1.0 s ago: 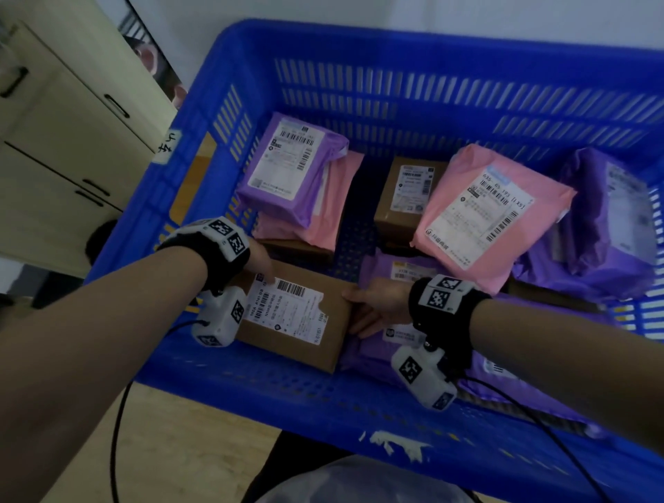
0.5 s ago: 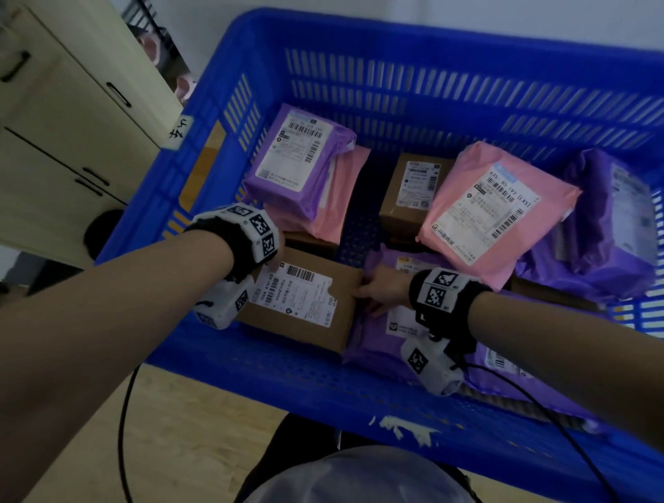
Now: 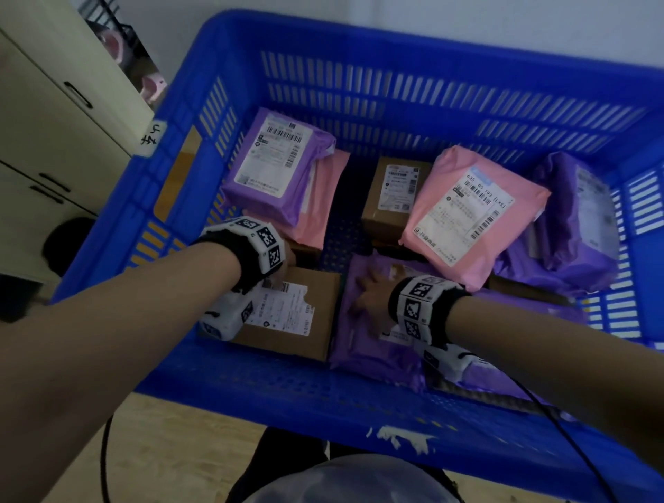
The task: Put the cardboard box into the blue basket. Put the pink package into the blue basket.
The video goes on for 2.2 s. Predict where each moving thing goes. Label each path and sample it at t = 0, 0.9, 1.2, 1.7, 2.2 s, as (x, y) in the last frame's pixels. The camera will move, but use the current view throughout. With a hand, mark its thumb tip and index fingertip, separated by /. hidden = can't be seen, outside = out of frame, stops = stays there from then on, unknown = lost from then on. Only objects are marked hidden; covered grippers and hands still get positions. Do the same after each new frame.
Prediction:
pink package with white and blue label: (472, 215) (465, 216) (476, 206) (402, 182) (425, 189)
left hand: (276, 285)/(283, 262) (434, 217)/(428, 217) (455, 203)/(442, 193) (377, 183)/(374, 187) (399, 189)/(389, 180)
right hand: (374, 335)/(349, 309) (461, 234)/(512, 203) (487, 217)/(528, 186) (440, 224)/(450, 193) (453, 210)/(466, 183)

